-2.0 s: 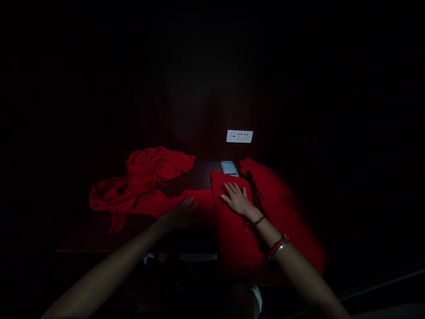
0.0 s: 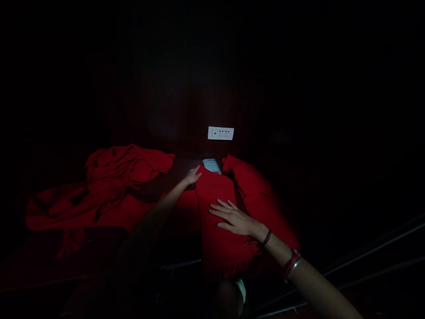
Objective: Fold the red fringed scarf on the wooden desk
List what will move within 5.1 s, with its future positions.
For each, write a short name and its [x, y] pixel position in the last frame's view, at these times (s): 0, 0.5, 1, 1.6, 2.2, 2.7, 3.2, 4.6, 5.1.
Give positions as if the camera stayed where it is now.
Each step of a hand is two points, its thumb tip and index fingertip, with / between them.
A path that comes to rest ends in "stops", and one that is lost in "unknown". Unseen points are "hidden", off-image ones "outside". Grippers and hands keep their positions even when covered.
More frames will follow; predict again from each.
left hand: [201, 174]/[199, 166] [206, 196]/[199, 184] [205, 197]/[197, 187] [205, 197]/[191, 187] [195, 210]/[189, 197] [196, 204]/[193, 198] [201, 213]/[204, 200] [189, 213]/[187, 201] [172, 213]/[175, 203]
right hand: [219, 222]/[210, 209] [227, 179]/[226, 179] [231, 173]/[226, 174] [216, 187]/[217, 179] [206, 197]/[206, 188] [200, 181]/[193, 180] [202, 173]/[202, 175] [209, 208]/[209, 195] unknown

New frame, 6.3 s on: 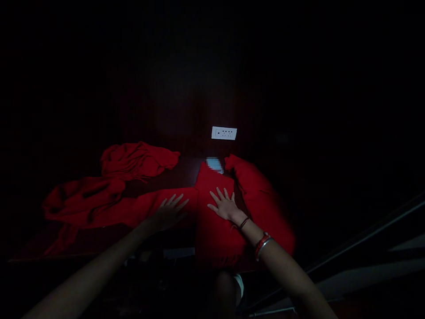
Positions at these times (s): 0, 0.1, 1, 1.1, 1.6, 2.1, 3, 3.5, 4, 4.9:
red fringed scarf: [207, 207] [207, 208] [206, 208] [206, 208] [214, 202] [206, 209] [209, 212] [209, 211] [208, 211] [209, 204]
right hand: [208, 204]/[211, 192] [207, 204]/[210, 192] [204, 198]/[200, 198] [203, 199]/[196, 197] [218, 185]/[215, 186] [212, 198]/[208, 192] [238, 208]/[236, 207] [238, 210]/[237, 199] [237, 209]/[235, 206] [219, 203]/[219, 194]

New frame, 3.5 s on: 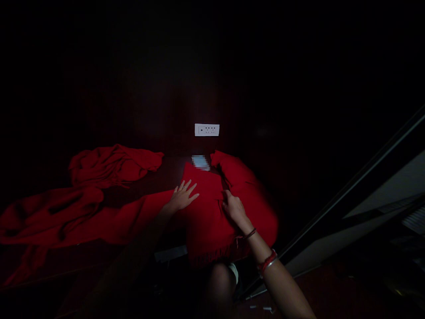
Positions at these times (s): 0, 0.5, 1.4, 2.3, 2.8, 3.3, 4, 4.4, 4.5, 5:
red fringed scarf: [197, 207] [197, 208] [197, 201] [197, 201] [191, 201] [194, 199] [205, 206] [209, 203] stops
right hand: [226, 203]/[224, 193] [224, 202]/[222, 199] [207, 199]/[207, 190] [200, 195]/[204, 185] [179, 201]/[180, 186] [194, 170]/[190, 169] [196, 200]/[193, 191] [242, 169]/[240, 163] [245, 176]/[244, 169] [212, 184]/[213, 184]

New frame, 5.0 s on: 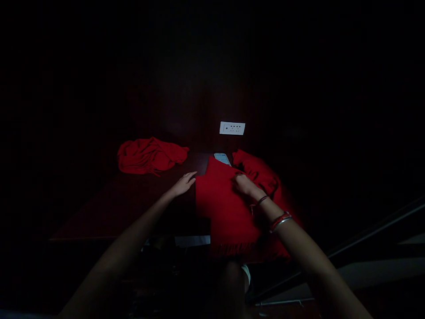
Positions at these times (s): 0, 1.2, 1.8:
left hand: [195, 179]/[197, 173] [208, 171]/[207, 165] [201, 165]/[202, 164]
right hand: [234, 182]/[234, 183] [217, 185]/[216, 177] [203, 192]/[200, 186]

